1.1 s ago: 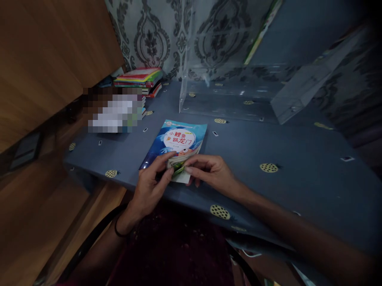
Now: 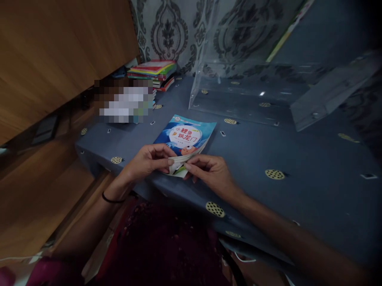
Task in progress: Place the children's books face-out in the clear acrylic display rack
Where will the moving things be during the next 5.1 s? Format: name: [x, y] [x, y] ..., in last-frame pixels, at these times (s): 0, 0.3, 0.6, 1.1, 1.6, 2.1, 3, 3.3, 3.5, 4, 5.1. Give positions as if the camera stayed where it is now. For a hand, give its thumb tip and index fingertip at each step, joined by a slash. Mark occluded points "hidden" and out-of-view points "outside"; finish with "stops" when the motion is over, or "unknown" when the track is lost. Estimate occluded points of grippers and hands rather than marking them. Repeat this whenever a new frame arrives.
blue children's book with carp cover: [182, 144] [181, 143] [174, 140] [173, 138] [177, 139] [177, 140] [176, 139] [176, 140] [177, 141] [178, 140] [180, 139]
left hand: [178, 162]/[176, 160] [178, 162]/[175, 160] [174, 159]/[176, 160] [173, 174]/[182, 166] [170, 167]/[177, 161] [170, 154]/[170, 163] [173, 155]/[175, 165] [172, 159]/[174, 168] [172, 159]/[173, 169] [172, 174]/[177, 165] [175, 172]/[183, 165]
right hand: [182, 166]/[183, 170] [183, 162]/[183, 169] [177, 160]/[184, 168] [177, 161]/[180, 167] [179, 164]/[183, 169] [183, 165]/[180, 160] [173, 158]/[173, 161] [172, 158]/[177, 163] [172, 162]/[176, 165] [175, 162]/[181, 165] [182, 164]/[187, 168]

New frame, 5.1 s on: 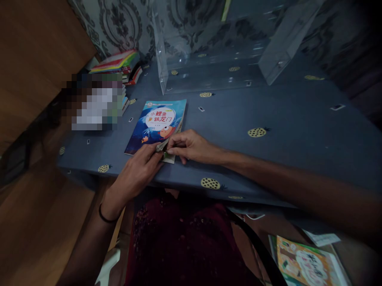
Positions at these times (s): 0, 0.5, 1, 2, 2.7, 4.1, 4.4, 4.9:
blue children's book with carp cover: [157, 128] [158, 126] [159, 125] [162, 124] [164, 124] [161, 123] stops
left hand: [163, 162]/[168, 153] [162, 157]/[170, 151] [165, 153]/[169, 151] [172, 152]/[175, 152] [176, 156]/[176, 156] [168, 164]/[176, 159] [167, 163]/[178, 157] [165, 155]/[178, 150]
right hand: [166, 152]/[172, 155] [172, 150]/[169, 151] [171, 151]/[168, 154] [176, 157]/[178, 163] [182, 162]/[182, 165] [185, 162]/[179, 164] [186, 164]/[179, 163] [183, 164]/[174, 164]

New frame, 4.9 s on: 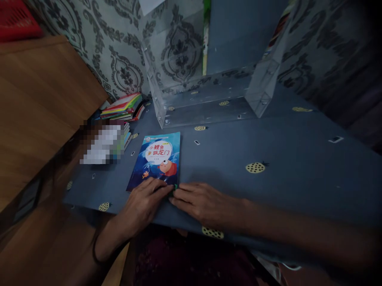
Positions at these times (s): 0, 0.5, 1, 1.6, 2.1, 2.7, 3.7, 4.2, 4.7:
blue children's book with carp cover: [156, 161] [156, 160] [155, 162] [153, 163] [154, 165] [153, 166] [149, 172] [150, 171] [152, 170]
left hand: [161, 195]/[174, 189] [161, 193]/[177, 187] [156, 203]/[173, 192] [162, 205]/[175, 195] [140, 191]/[147, 183] [132, 181]/[130, 185] [130, 221]/[141, 212] [130, 227]/[144, 215] [130, 227]/[143, 214]
right hand: [179, 205]/[172, 204] [180, 204]/[171, 203] [182, 197]/[173, 201] [185, 184]/[168, 183] [182, 194]/[169, 196] [182, 198]/[170, 197] [153, 222]/[144, 216] [167, 199]/[158, 197] [194, 167]/[183, 166]

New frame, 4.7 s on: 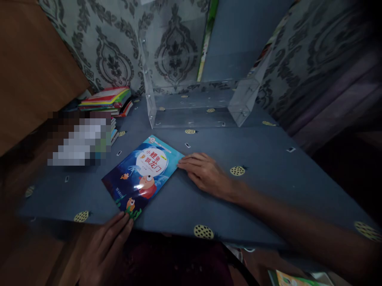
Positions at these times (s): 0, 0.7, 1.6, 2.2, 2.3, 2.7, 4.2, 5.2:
blue children's book with carp cover: [144, 172] [145, 171] [146, 172] [145, 171] [145, 170] [145, 169] [145, 173] [149, 187]
left hand: [117, 237]/[134, 222] [118, 238]/[136, 222] [158, 180]/[170, 173] [171, 161]/[184, 157] [172, 160]/[184, 156] [174, 161]/[183, 158] [127, 219]/[130, 202] [134, 194]/[123, 182]
right hand: [186, 170]/[175, 169] [191, 164]/[178, 164] [192, 162]/[178, 162] [197, 155]/[186, 143] [197, 155]/[187, 143] [194, 159]/[182, 149] [187, 162]/[177, 158] [165, 194]/[171, 172]

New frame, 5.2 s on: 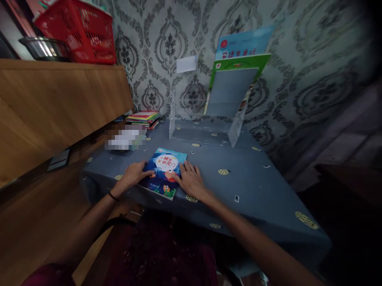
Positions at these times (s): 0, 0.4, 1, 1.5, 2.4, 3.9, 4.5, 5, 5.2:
blue children's book with carp cover: [164, 170] [163, 170] [165, 164] [168, 163] [167, 163] [167, 160] [165, 162] stops
left hand: [153, 171]/[147, 165] [153, 171]/[147, 166] [157, 175]/[155, 169] [158, 156]/[160, 157] [144, 156]/[150, 155] [170, 187]/[179, 182] [171, 188]/[176, 185] stops
right hand: [173, 174]/[179, 165] [170, 195]/[177, 175] [187, 178]/[181, 169] [196, 171]/[188, 165] [196, 169]/[190, 163] [198, 170]/[191, 165] [198, 169]/[191, 165] [196, 169]/[190, 165] [195, 170]/[187, 167]

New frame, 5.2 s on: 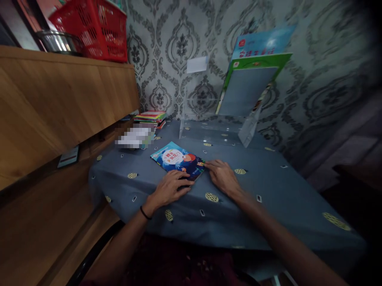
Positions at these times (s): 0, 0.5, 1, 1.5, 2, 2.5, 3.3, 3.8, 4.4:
blue children's book with carp cover: [178, 161] [179, 162] [179, 163] [179, 165] [184, 169] [181, 167] [177, 162] [180, 160] [183, 157]
left hand: [190, 190]/[194, 185] [190, 191]/[194, 184] [193, 192]/[198, 178] [199, 172]/[200, 173] [191, 157]/[193, 152] [169, 151]/[170, 146] [158, 162]/[159, 157] [165, 157]/[160, 151] [179, 161]/[178, 160]
right hand: [211, 170]/[201, 166] [213, 170]/[203, 168] [209, 169]/[204, 167] [202, 171]/[203, 161] [201, 191]/[203, 163] [202, 181]/[202, 162] [198, 170]/[200, 170] [204, 176]/[199, 173] [205, 171]/[202, 173]

